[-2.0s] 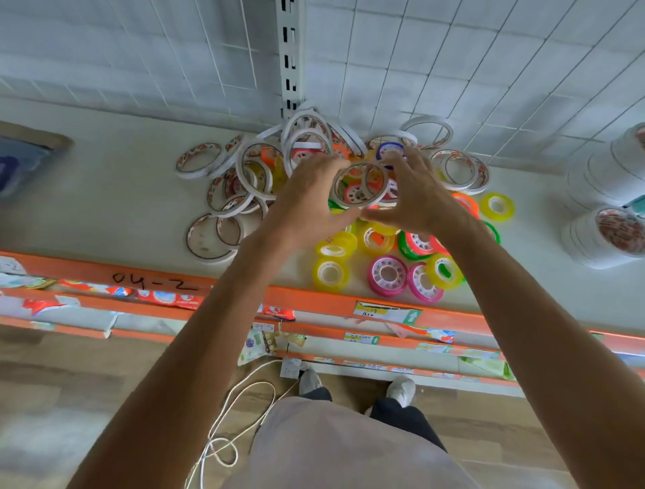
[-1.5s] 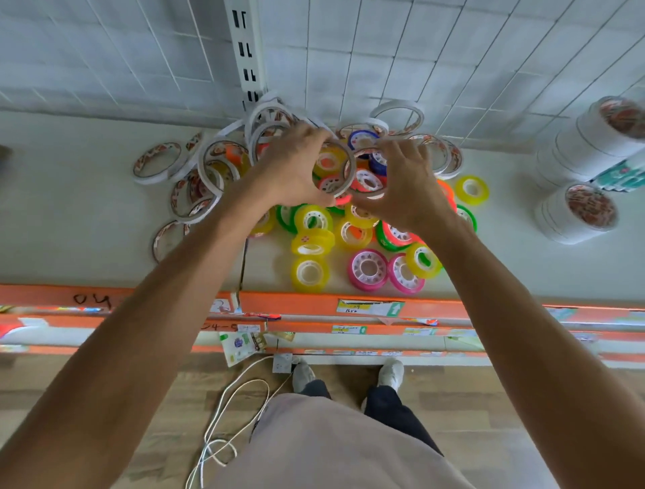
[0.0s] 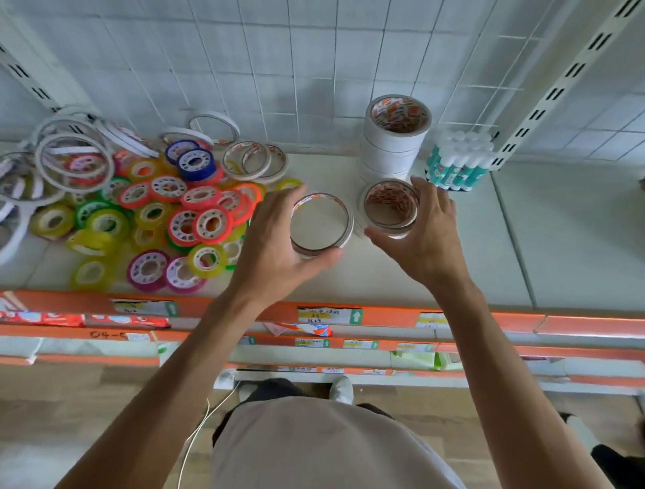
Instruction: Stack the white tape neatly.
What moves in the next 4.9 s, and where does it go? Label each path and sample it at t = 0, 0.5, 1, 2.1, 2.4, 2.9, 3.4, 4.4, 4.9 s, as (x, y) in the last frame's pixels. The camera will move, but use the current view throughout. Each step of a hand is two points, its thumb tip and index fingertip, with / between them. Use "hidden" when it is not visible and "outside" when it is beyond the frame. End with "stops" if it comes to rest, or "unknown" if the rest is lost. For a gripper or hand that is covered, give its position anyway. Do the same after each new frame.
thin white tape roll: (321, 223) (321, 240) (329, 246) (341, 234) (348, 221) (391, 195) (398, 195) (397, 196) (392, 197)
left hand: (338, 248)/(307, 194) (338, 265)/(312, 213) (346, 273)/(321, 221) (356, 261)/(329, 207) (364, 249)/(336, 195) (407, 221)/(374, 173) (416, 219)/(381, 176) (411, 228)/(383, 169) (375, 227)/(363, 188)
right hand: (368, 232)/(410, 182) (365, 222)/(410, 174) (363, 222)/(412, 179) (362, 225)/(411, 174) (360, 230)/(410, 178) (396, 243)/(452, 187) (400, 250)/(455, 198) (399, 247)/(441, 204) (383, 225)/(417, 174)

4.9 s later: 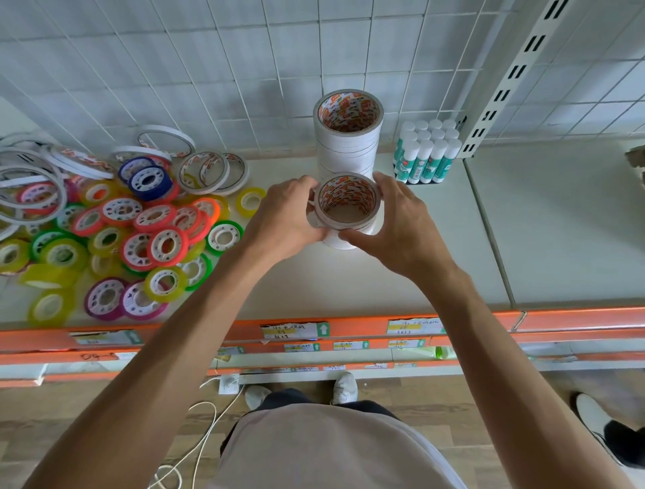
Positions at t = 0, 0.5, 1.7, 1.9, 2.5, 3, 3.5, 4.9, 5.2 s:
thin white tape roll: (28, 194) (28, 194) (28, 194) (28, 194) (28, 194) (28, 194) (28, 194) outside outside
left hand: (334, 233)/(320, 192) (332, 231)/(320, 197) (340, 240)/(323, 197) (342, 239)/(325, 201) (340, 242)/(324, 205) (303, 275)/(286, 214) (162, 309)/(149, 252) outside outside
right hand: (342, 231)/(375, 173) (338, 235)/(374, 171) (342, 239)/(366, 196) (342, 237)/(367, 197) (347, 239)/(366, 202) (342, 304)/(366, 257) (203, 308)/(210, 246) (10, 258)/(33, 214) (18, 208)/outside

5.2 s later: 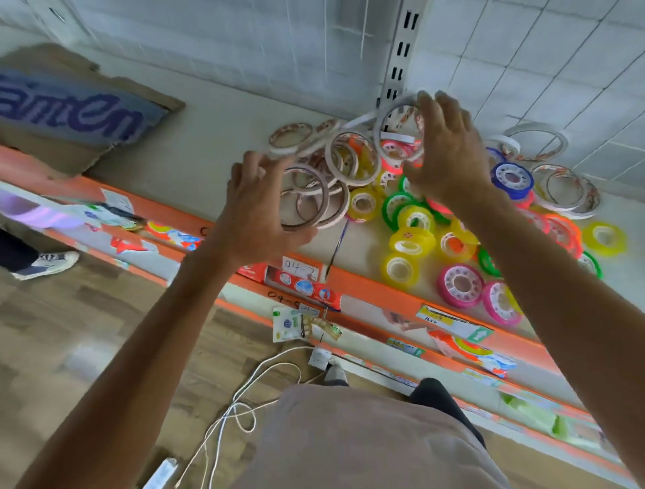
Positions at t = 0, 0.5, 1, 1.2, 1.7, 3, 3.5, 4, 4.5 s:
thin white tape roll: (300, 197) (317, 197) (412, 194) (520, 213) outside outside outside outside outside
thin white tape roll: (401, 129) (398, 130) (490, 181) (600, 228) outside outside outside outside outside
left hand: (318, 229)/(292, 164) (334, 235)/(307, 168) (431, 238)/(405, 160) (544, 258)/(511, 169) outside outside outside outside outside
right hand: (404, 165)/(423, 95) (385, 165)/(404, 95) (473, 204)/(507, 157) (585, 245)/(637, 203) outside outside outside outside outside

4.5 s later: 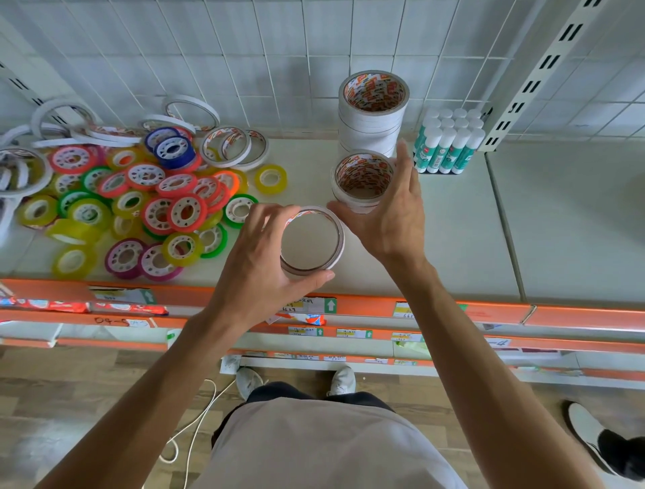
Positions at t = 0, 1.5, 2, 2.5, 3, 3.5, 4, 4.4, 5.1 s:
thin white tape roll: (310, 241) (308, 255) (306, 250) (310, 241) (368, 171) stops
left hand: (329, 274)/(302, 211) (328, 288)/(300, 225) (326, 282)/(297, 221) (329, 275)/(299, 212) (390, 205)/(347, 147) (390, 199)/(350, 151) (376, 215)/(349, 148) (364, 210)/(342, 167) (361, 215)/(340, 169)
right hand: (331, 202)/(400, 145) (344, 210)/(389, 175) (344, 212)/(387, 179) (344, 212)/(388, 179) (376, 221)/(417, 155) (379, 231)/(418, 171) (385, 218)/(413, 176) (374, 209)/(397, 179) (372, 206)/(399, 179)

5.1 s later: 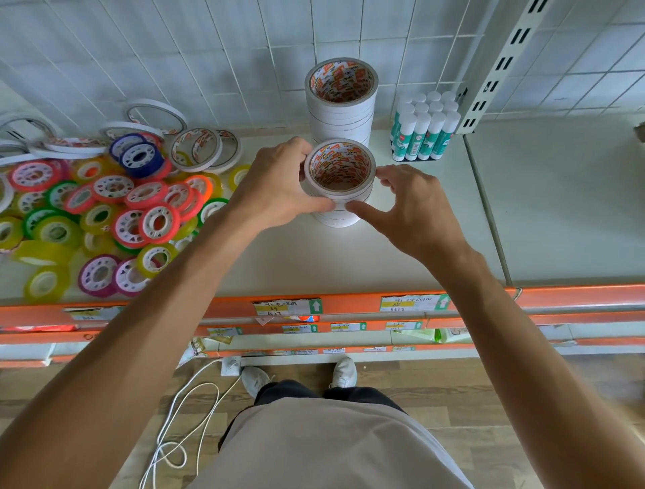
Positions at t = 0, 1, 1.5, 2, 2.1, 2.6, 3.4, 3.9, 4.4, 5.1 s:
thin white tape roll: hidden outside outside outside outside outside outside outside (51, 236) (201, 208)
thin white tape roll: hidden outside outside outside outside outside outside (9, 248) (147, 252) (307, 175)
left hand: (339, 211)/(313, 165) (184, 279)/(166, 223) outside outside outside outside outside outside (35, 277)/(47, 268) (187, 249)/(193, 237)
right hand: (349, 202)/(375, 170) (230, 256)/(240, 203) (94, 275)/(102, 230) (4, 301)/(15, 260) outside/(5, 264) outside outside outside/(23, 269) (133, 290)/(154, 279) (287, 209)/(331, 174)

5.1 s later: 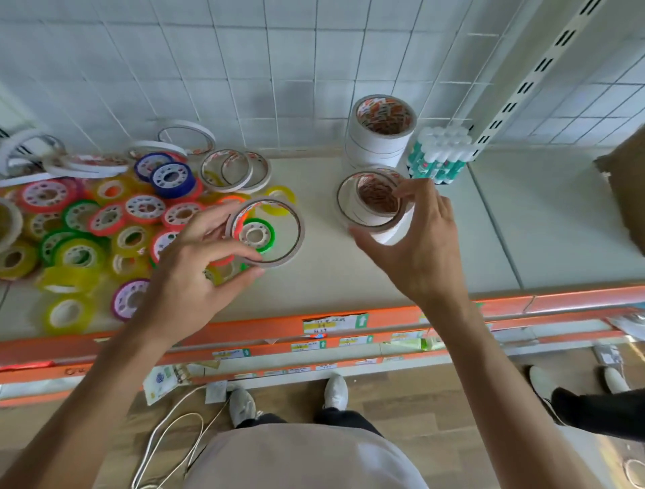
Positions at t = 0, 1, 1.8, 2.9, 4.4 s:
thin white tape roll: (267, 231) (312, 237) (325, 244) (331, 270) (392, 181)
thin white tape roll: (370, 200) (389, 188) (387, 188) (385, 187) hidden
left hand: (259, 271)/(261, 259) (316, 275)/(310, 266) (329, 281)/(323, 273) (332, 313)/(325, 302) (399, 208)/(384, 198)
right hand: (354, 231)/(393, 199) (378, 213)/(411, 174) (373, 215)/(412, 168) (390, 231)/(411, 200) (415, 276)/(421, 247)

